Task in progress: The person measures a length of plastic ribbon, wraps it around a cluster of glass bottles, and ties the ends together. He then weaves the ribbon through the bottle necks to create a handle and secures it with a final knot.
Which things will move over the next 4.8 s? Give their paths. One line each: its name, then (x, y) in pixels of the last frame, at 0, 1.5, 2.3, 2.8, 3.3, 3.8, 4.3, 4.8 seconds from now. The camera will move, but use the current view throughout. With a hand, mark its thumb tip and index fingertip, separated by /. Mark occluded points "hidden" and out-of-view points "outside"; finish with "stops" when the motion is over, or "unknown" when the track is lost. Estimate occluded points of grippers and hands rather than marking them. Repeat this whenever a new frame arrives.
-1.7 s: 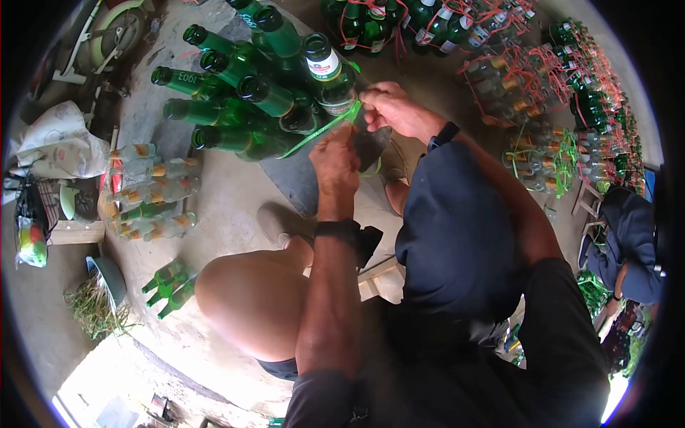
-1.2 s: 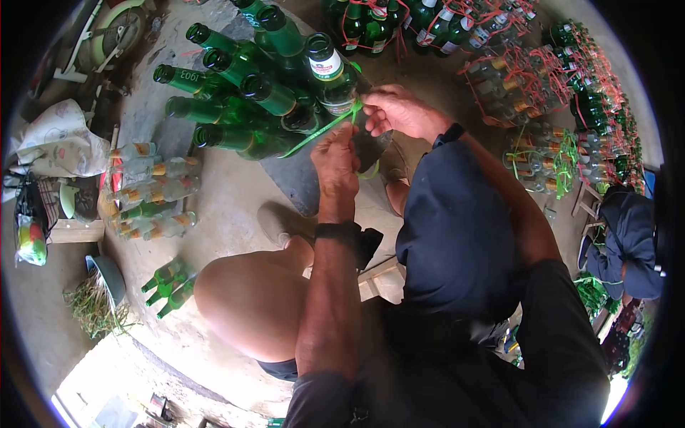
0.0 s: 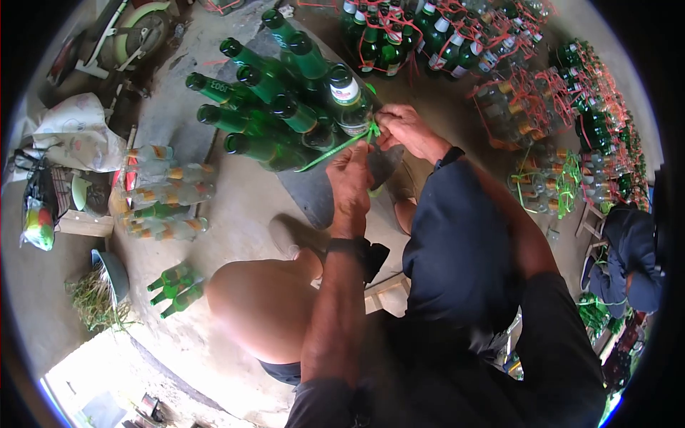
cluster of green glass bottles: (289, 105) (279, 116) (282, 115) (282, 115) (272, 104) (262, 97) (253, 101) (266, 91)
left hand: (364, 142)/(370, 150) (262, 148)/(242, 131) (266, 141)/(247, 125) (264, 138)/(245, 120) (265, 146)/(248, 112) (300, 151)/(275, 122) (306, 143)/(286, 122) (310, 136)/(289, 125)
right hand: (377, 114)/(372, 119) (299, 117)/(285, 86) (293, 120)/(294, 95) (299, 125)/(305, 100) (311, 134)/(303, 105) (327, 120)/(312, 110) (238, 49)/(235, 33) (244, 56)/(237, 42)

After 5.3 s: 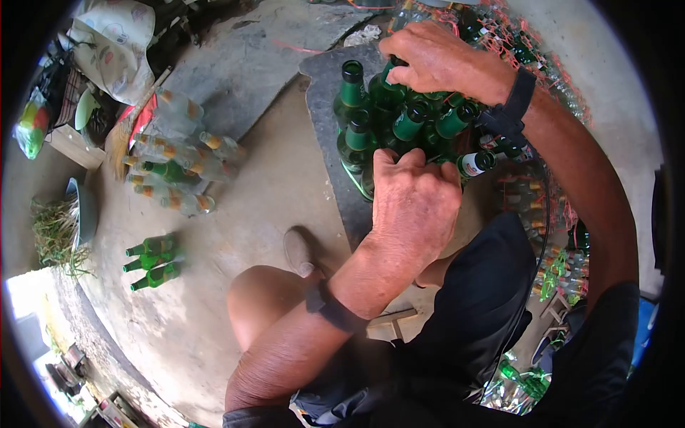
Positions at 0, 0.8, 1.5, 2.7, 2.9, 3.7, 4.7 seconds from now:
cluster of green glass bottles: (407, 128) (408, 128) (414, 135) (426, 161) (425, 161) (422, 165) (415, 140)
left hand: (446, 200)/(435, 191) (445, 201)/(437, 190) (438, 203)/(441, 177) (395, 175)/(419, 155) (396, 173)/(420, 152) (424, 199)/(430, 166) (434, 209)/(432, 188)
right hand: (398, 75)/(399, 58) (397, 68)/(392, 44) (420, 128)/(423, 111) (477, 111)/(490, 142) (480, 120)/(487, 140) (433, 147)/(453, 145) (433, 143)/(436, 129)

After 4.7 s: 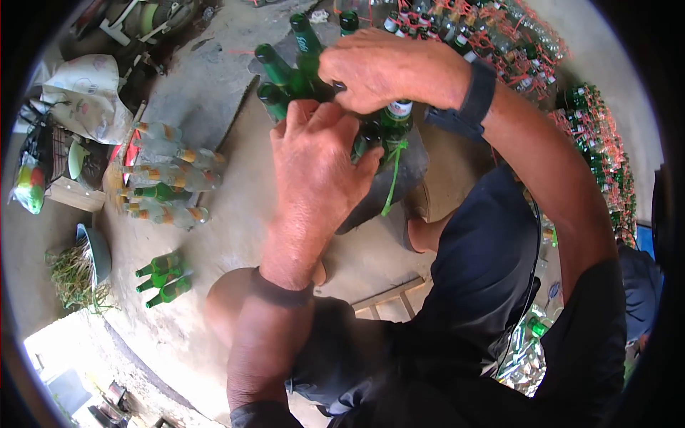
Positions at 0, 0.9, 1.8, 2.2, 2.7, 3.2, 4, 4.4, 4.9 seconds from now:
cluster of green glass bottles: (334, 96) (337, 84) (339, 103) (334, 105) (330, 111) (340, 110) stops
green glass bottle: (171, 291) (171, 291) (171, 291) (171, 291) (170, 291) (180, 295) (204, 263) (267, 278) (244, 66)
left hand: (367, 155)/(355, 134) (363, 162)/(343, 133) (134, 296)/(128, 256) (145, 298)/(138, 293) (153, 303)/(144, 299) (166, 308)/(168, 310) (175, 309)/(164, 298) (268, 335)/(247, 321) (121, 124)/(145, 91)
right hand: (350, 92)/(353, 79) (357, 91)/(321, 60) (344, 133)/(325, 119) (335, 152)/(314, 146) (334, 185)/(302, 181) (295, 224)/(265, 219) (273, 303)/(245, 272) (286, 314)/(279, 274) unknown

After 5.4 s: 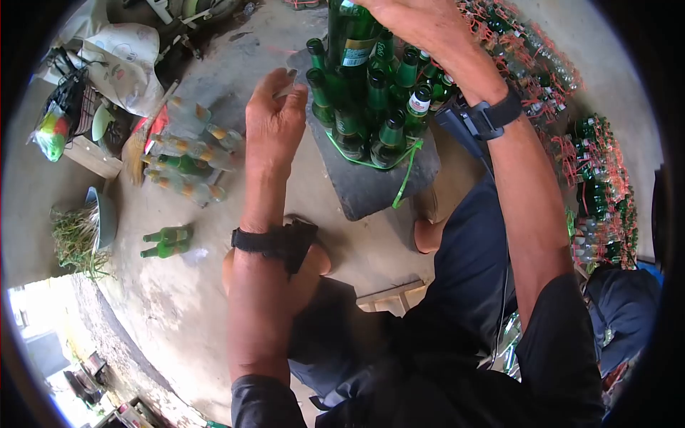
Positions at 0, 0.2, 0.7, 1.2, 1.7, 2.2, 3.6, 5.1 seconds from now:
cluster of green glass bottles: (368, 112) (368, 112) (366, 106) (366, 104) (366, 103) (367, 102) (367, 102) (368, 91)
green glass bottle: (351, 37) (353, 43) (355, 35) (352, 55) (350, 59) (351, 59) (356, 64) (360, 66)
left hand: (305, 84)/(287, 70) (306, 77)/(288, 64) (319, 79)/(302, 63) (321, 86)/(313, 72) (321, 88)/(313, 72) (321, 86)/(312, 70) (341, 63)/(313, 49) (306, 90)/(328, 87)
right hand: outside (349, 8)/outside (346, 37)/(360, 28) (352, 66)/(372, 48) (358, 75)/(373, 56) (354, 70)/(365, 53) (358, 68)/(368, 48) (410, 59)/(392, 71)

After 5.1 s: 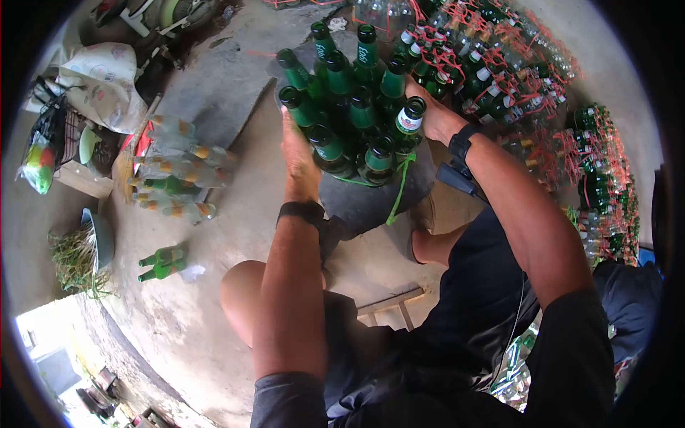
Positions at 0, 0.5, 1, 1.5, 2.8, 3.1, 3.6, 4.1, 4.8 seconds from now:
green plastic ribbon: (407, 160) (407, 160) (407, 160) (404, 176) (434, 164) (448, 157) (451, 150) (424, 130) (406, 114)
left hand: (283, 107)/(308, 99) (289, 105)/(314, 99) (287, 106)/(306, 99) (285, 136)/(290, 141) (412, 187)/(410, 179) (424, 180)/(421, 159) (445, 162)/(439, 144) (428, 159)/(400, 123) (424, 125)/(401, 109)
right hand: (398, 63)/(379, 76) (390, 73)/(373, 89) (414, 80)/(405, 93) (393, 182)/(399, 181) (456, 148)/(467, 147) (478, 140)/(484, 135) (473, 139)/(477, 134) (428, 105)/(433, 101) (412, 85)/(419, 82)

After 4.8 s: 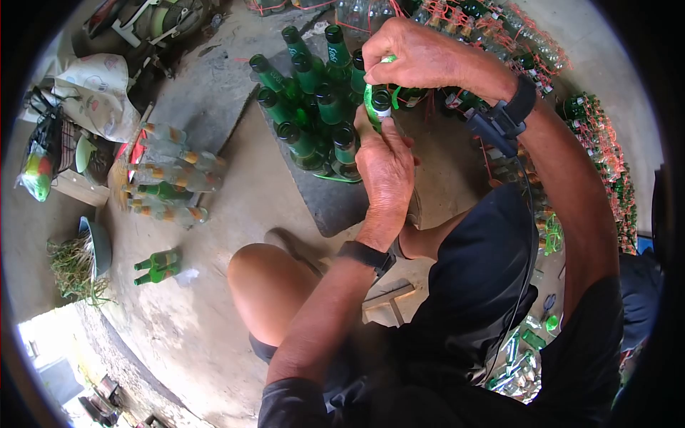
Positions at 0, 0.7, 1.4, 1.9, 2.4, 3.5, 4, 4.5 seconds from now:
green plastic ribbon: (370, 107) (403, 106) (398, 107) (397, 111) (402, 119) (444, 105) (476, 108) (471, 91)
left hand: (391, 117)/(370, 104) (392, 112)/(371, 106) (390, 115)/(369, 111) (390, 117)/(368, 110) (394, 136)/(379, 118) (392, 145)/(391, 137) (395, 148)/(390, 139) (389, 152)/(393, 151)
right hand: (372, 79)/(381, 76) (405, 88)/(412, 88) (412, 110)/(427, 108) (414, 116)/(424, 117) (419, 136)/(428, 132) (495, 87)/(499, 83) (545, 92)/(553, 95) (576, 76)/(573, 82)

